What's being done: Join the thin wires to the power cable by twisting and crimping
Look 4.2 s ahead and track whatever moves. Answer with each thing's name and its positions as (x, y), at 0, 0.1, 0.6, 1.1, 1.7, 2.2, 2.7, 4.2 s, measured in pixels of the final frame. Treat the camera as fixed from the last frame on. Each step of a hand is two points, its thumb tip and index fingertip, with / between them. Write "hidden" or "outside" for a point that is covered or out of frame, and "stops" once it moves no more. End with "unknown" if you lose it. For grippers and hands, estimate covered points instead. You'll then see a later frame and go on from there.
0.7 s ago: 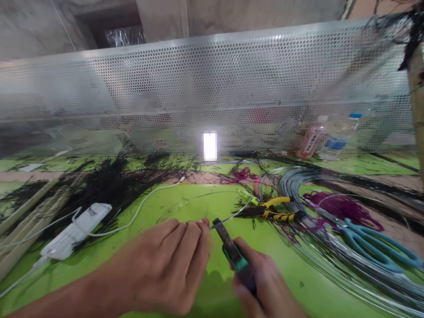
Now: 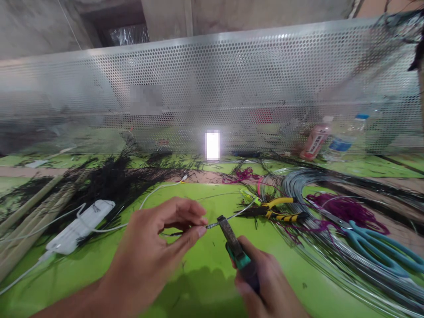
green and black pliers: (238, 253) (238, 253) (236, 253) (237, 252) (234, 254) (232, 257) (232, 255) (330, 198)
thin metal wire loop with twisted joint: (211, 226) (213, 225) (207, 228) (209, 228) (204, 229) (204, 233) (204, 231) (211, 188)
left hand: (208, 230)/(204, 220) (204, 247)/(210, 236) (207, 223)/(208, 236) (215, 239)/(205, 249) (208, 233)/(205, 231) (207, 235)/(202, 243) (204, 233)/(199, 236) (218, 184)/(211, 199)
right hand: (243, 274)/(232, 242) (242, 274)/(230, 244) (244, 276)/(230, 259) (240, 275)/(233, 242) (242, 277)/(229, 253) (240, 281)/(233, 275) (241, 276)/(229, 268) (303, 201)/(302, 174)

